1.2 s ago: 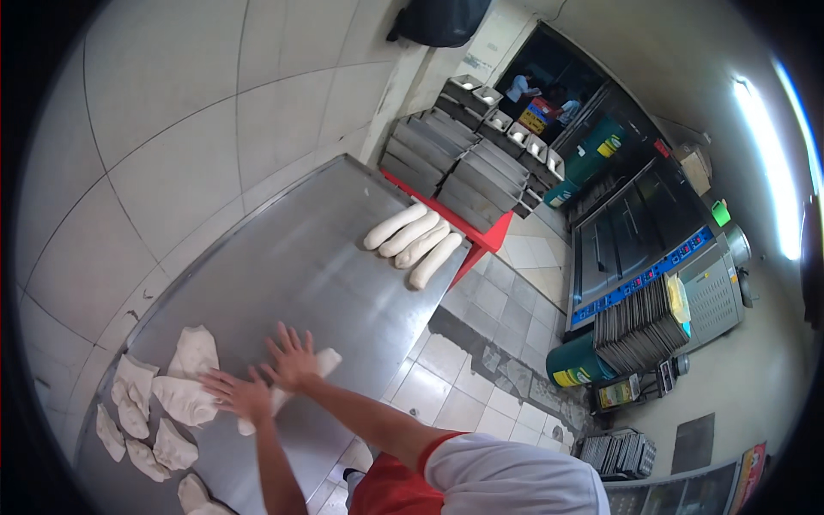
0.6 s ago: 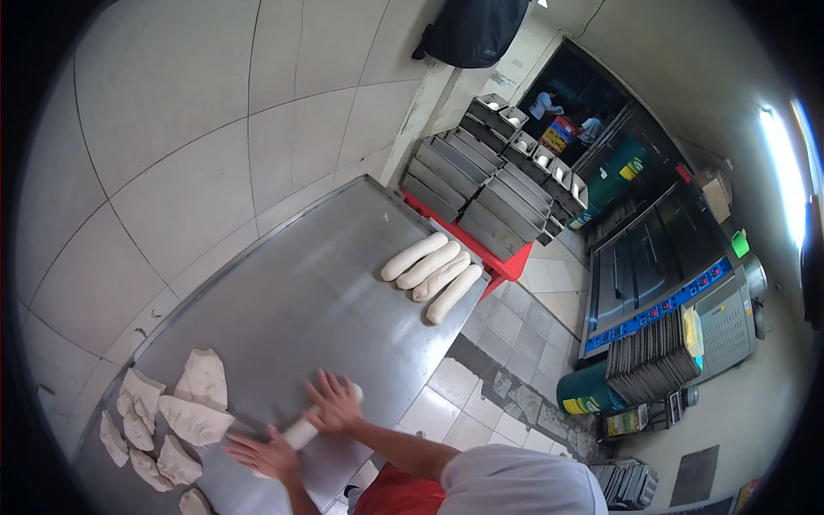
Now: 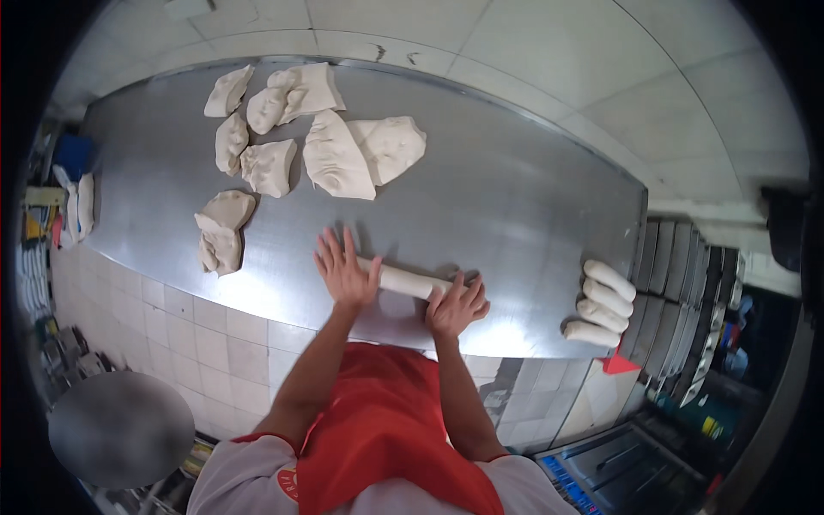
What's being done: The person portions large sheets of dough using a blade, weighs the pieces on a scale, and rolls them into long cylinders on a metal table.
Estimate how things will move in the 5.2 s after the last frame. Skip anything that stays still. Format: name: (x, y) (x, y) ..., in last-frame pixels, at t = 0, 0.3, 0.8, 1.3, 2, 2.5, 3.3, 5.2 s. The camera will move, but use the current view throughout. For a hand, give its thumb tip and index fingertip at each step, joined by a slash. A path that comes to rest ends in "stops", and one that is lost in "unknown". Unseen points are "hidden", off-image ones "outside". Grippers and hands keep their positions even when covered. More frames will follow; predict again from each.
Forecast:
long rolled dough cylinder: (412, 283) (415, 252) (405, 281) (408, 281) (618, 254) stops
wrinkled flat dough piece: (336, 157) (336, 157) (336, 157) (336, 157) (336, 157) (349, 148) (328, 234) (437, 274)
left hand: (380, 259)/(343, 229) (391, 203)/(364, 173) (357, 263)/(348, 249) (365, 275)/(368, 235) (590, 273)/(594, 239) (332, 163)/(320, 121) (330, 280)/(335, 282) (449, 268)/(450, 248)
right hand: (439, 287)/(463, 273) (470, 230)/(487, 221) (455, 285)/(482, 281) (423, 290)/(436, 263) (615, 273)/(623, 266) (591, 268)/(608, 263) (358, 270)/(360, 225) (466, 244)/(461, 251)

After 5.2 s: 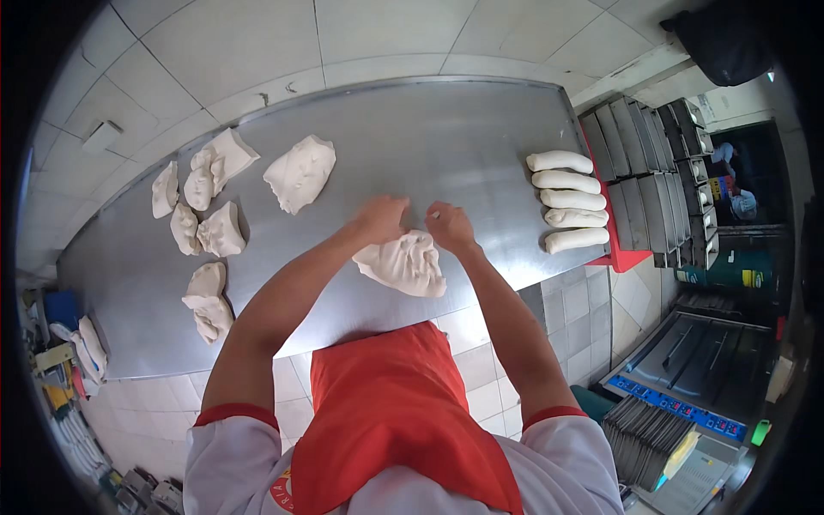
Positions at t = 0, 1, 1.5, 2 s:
left hand: (410, 254)/(405, 236) (398, 237)/(398, 215) (395, 251)/(394, 222) (393, 256)/(390, 235)
right hand: (416, 226)/(416, 234) (397, 238)/(406, 220) (405, 233)/(416, 220) (387, 253)/(404, 245)

